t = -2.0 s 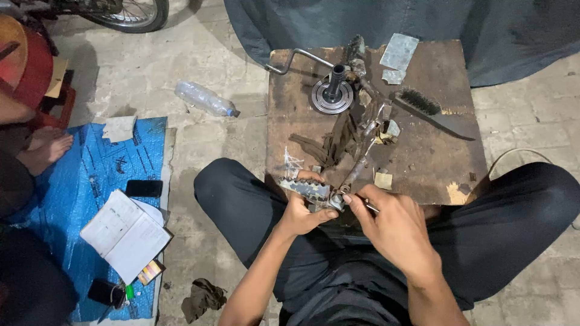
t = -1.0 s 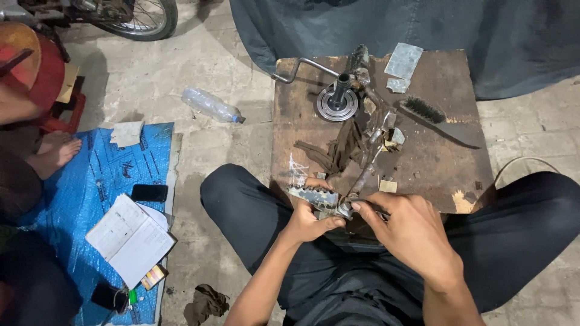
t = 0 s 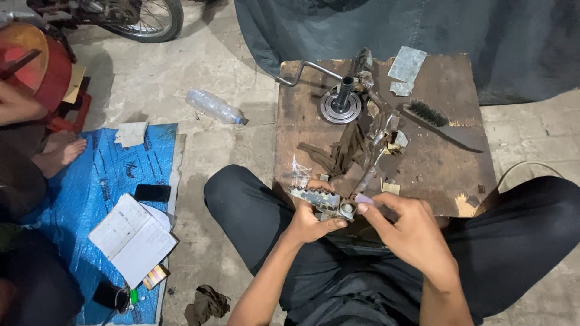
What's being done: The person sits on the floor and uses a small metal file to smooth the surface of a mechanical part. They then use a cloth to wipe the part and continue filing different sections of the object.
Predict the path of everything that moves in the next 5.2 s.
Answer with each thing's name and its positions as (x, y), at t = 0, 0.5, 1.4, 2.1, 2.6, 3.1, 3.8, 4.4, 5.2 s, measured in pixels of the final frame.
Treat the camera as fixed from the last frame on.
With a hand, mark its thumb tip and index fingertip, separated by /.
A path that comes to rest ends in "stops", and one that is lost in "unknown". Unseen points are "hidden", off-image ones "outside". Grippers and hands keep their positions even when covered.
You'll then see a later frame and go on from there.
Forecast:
small flat metal file: (379, 208) (381, 210) (376, 217) (379, 214) (376, 212) (376, 214) (377, 214) (374, 224) (373, 226)
right hand: (364, 209)/(369, 208) (373, 211)/(371, 204) (362, 217)/(366, 208) (368, 212)/(370, 209) (366, 206)/(360, 217) (363, 208)/(360, 214) (366, 211)/(362, 211) (359, 220)/(361, 218) (363, 226)/(366, 219)

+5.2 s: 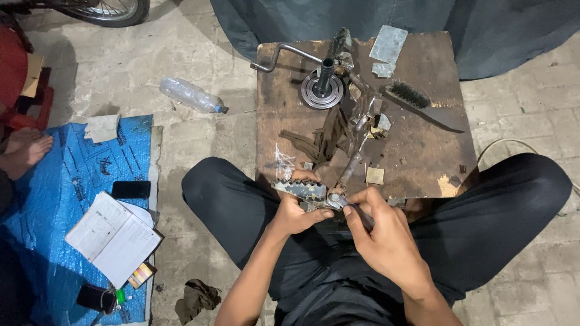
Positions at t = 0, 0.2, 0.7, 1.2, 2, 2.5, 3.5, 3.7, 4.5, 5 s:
rusty motorcycle footrest assembly: (360, 134) (360, 135) (363, 135) (375, 129) (393, 127) stops
small flat metal file: (360, 213) (360, 213) (367, 212) (387, 230) (406, 230) (423, 213) (431, 211) (432, 214) (446, 220) (438, 218)
left hand: (332, 213)/(316, 180) (331, 214)/(315, 180) (335, 214)/(320, 182) (357, 215)/(339, 181) (397, 203)/(379, 175) (407, 203)/(383, 173) (412, 201)/(392, 170) (412, 202)/(397, 168) (419, 203)/(397, 166) (420, 204)/(394, 166)
right hand: (350, 214)/(353, 206) (350, 214)/(351, 207) (359, 213)/(356, 202) (382, 237)/(385, 233) (394, 224)/(401, 219) (414, 210)/(418, 208) (420, 206)/(422, 194) (416, 208)/(420, 199) (429, 211)/(432, 205) (425, 206)/(433, 202)

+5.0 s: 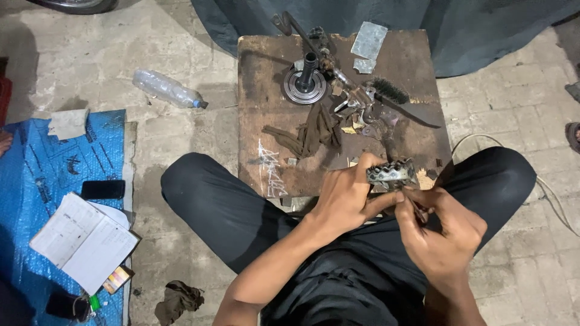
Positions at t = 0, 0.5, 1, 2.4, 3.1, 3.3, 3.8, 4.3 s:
small flat metal file: (417, 207) (418, 206) (412, 204) (408, 206) (407, 208) (405, 210) (409, 208) (417, 214)

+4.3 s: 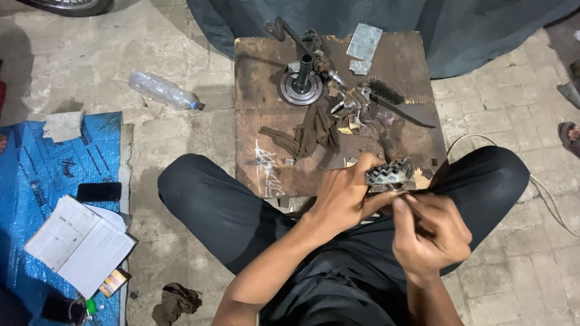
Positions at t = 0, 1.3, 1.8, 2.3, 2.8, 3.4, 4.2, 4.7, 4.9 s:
small flat metal file: (413, 213) (399, 215) (406, 218) (404, 220) (405, 220) (396, 219) (412, 223) (400, 212) (400, 209)
left hand: (397, 194)/(374, 158) (385, 196)/(371, 164) (384, 200)/(373, 171) (387, 200)/(375, 172) (392, 200)/(378, 172) (383, 203)/(374, 173) (387, 199)/(365, 167) stops
right hand: (399, 196)/(412, 202) (389, 214)/(399, 214) (394, 216)/(401, 215) (392, 219)/(397, 212) (392, 221)/(398, 212) (385, 217)/(396, 220) (404, 225)/(418, 222) (387, 210)/(395, 203) (391, 209)/(395, 200)

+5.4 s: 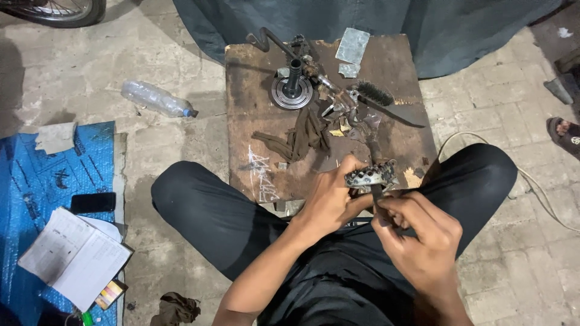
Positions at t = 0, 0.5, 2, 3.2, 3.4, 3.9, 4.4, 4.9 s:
small flat metal file: (379, 204) (381, 202) (391, 206) (400, 210) (388, 204) (382, 196) (378, 203) (378, 201)
right hand: (377, 216)/(381, 204) (375, 201)/(388, 209) (385, 207)/(394, 215) (395, 211)/(404, 215) (381, 210)/(391, 214) (375, 199)/(386, 207) (370, 196)/(381, 202) (368, 196)/(383, 205)

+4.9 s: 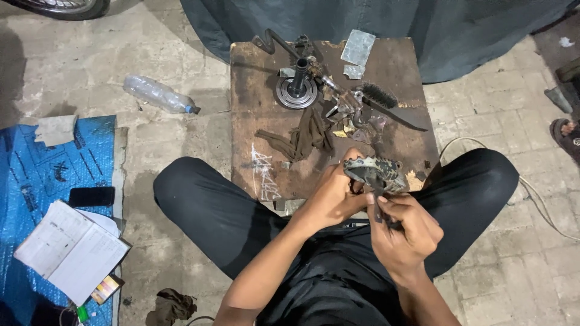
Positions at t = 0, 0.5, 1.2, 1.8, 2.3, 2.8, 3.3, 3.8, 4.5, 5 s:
rusty motorcycle footrest assembly: (365, 122) (366, 122) (370, 122) (370, 111) (361, 110) (364, 115) (364, 113) (364, 114) (362, 109) (361, 108)
small flat metal file: (381, 203) (382, 201) (387, 195) (468, 179) (445, 175) (447, 169) (440, 172) (417, 173) (408, 168) (408, 167)
left hand: (382, 199)/(361, 178) (377, 197)/(360, 177) (384, 190)/(368, 165) (422, 178)/(415, 130) (415, 174)/(407, 128) (413, 181)/(408, 135) (399, 178)/(401, 130) (393, 179)/(393, 149) (385, 172)/(382, 142) (383, 174)/(375, 145)
right hand: (371, 198)/(386, 207) (372, 194)/(386, 207) (378, 192)/(391, 204) (463, 177)/(465, 170) (434, 183)/(447, 154) (439, 171)/(440, 160) (431, 175)/(433, 167) (407, 172)/(413, 170) (398, 158)/(399, 169) (397, 159)/(397, 171)

